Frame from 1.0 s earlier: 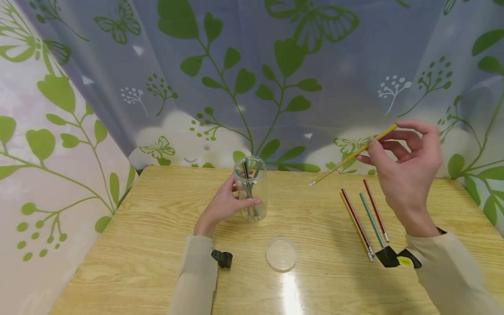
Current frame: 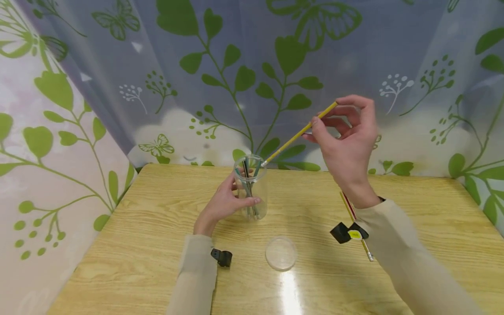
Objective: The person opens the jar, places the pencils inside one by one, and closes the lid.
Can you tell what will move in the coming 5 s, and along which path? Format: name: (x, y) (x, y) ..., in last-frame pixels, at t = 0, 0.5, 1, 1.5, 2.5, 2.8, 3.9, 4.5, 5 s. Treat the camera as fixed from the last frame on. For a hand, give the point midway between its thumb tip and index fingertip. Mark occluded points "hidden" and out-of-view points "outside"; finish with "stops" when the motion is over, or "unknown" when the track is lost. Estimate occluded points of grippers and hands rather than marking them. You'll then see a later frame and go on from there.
yellow pencil: (299, 134) (270, 155) (258, 174) (256, 183) stops
right hand: (320, 115) (283, 132) (269, 153) (265, 163) (263, 168) (262, 161) (341, 177) (367, 186) (364, 191)

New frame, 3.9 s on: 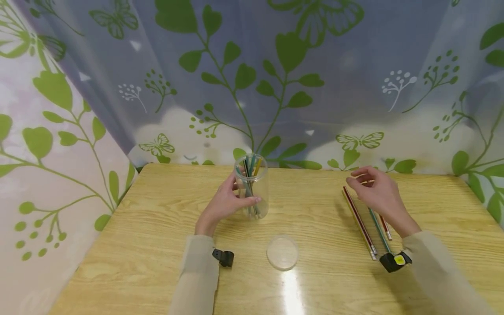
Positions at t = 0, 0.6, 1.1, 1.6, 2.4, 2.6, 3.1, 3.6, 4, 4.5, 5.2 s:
red pencil: (382, 218) (382, 218) (380, 209) (382, 210) (388, 201) (387, 199) (383, 189) (382, 182) (382, 180) (374, 176) hidden
right hand: (343, 175) (369, 185) (366, 189) (369, 190) (378, 178) (380, 174) (382, 163) (383, 157) (382, 153) (369, 155) (359, 152)

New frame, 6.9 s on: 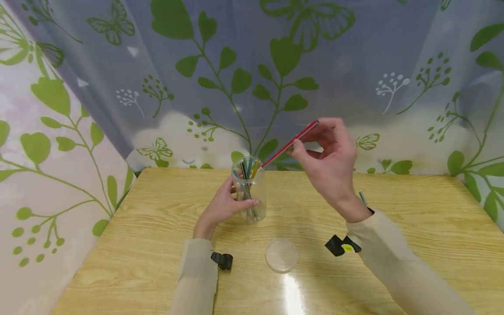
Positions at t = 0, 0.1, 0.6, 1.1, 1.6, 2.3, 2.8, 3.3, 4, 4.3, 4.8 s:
red pencil: (285, 148) (282, 149) (260, 167) (259, 168) (253, 182) (252, 189) stops
right hand: (299, 138) (296, 138) (271, 150) (268, 151) (260, 161) (260, 168) (257, 171) (258, 170) (298, 172) (332, 178) (362, 191)

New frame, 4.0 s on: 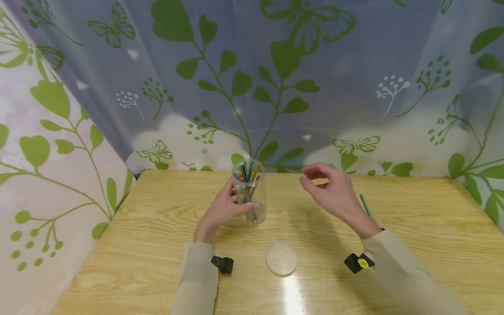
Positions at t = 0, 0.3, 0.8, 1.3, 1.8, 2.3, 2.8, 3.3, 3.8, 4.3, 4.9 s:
teal pencil: (377, 230) (377, 230) (377, 230) (376, 230) (377, 233) (379, 231) (376, 219) (368, 205) (361, 187) (352, 170) (337, 146)
right hand: (299, 175) (333, 181) (363, 193) (363, 200) (360, 204) (363, 200) (366, 185) (367, 171) (365, 157) (361, 143) (351, 123)

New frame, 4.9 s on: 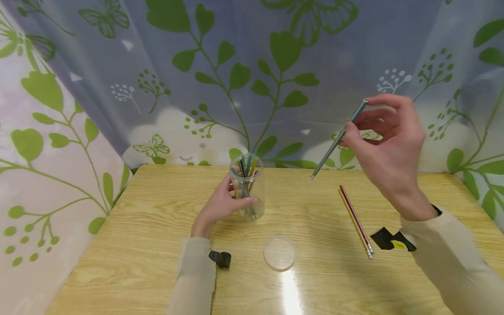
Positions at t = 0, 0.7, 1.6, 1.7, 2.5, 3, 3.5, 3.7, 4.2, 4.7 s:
teal pencil: (339, 140) (298, 126) (258, 148) (255, 153) (249, 177) (248, 184) (248, 187) (248, 188) stops
right hand: (351, 118) (310, 106) (265, 129) (261, 133) (252, 154) (248, 165) (250, 168) (250, 170) (253, 172) (257, 176)

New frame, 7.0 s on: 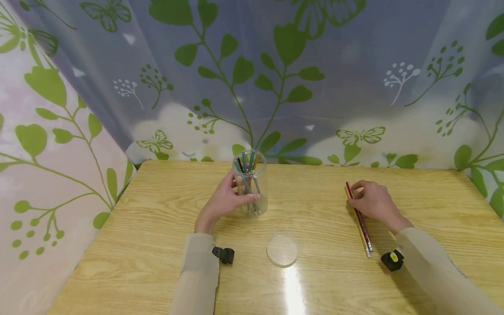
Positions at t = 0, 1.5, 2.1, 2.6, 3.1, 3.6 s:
red pencil: (360, 216) (367, 193) (363, 169) (360, 153) (343, 139) (322, 132)
right hand: (344, 195) (359, 167) (368, 145) (373, 130) (359, 119) (341, 115)

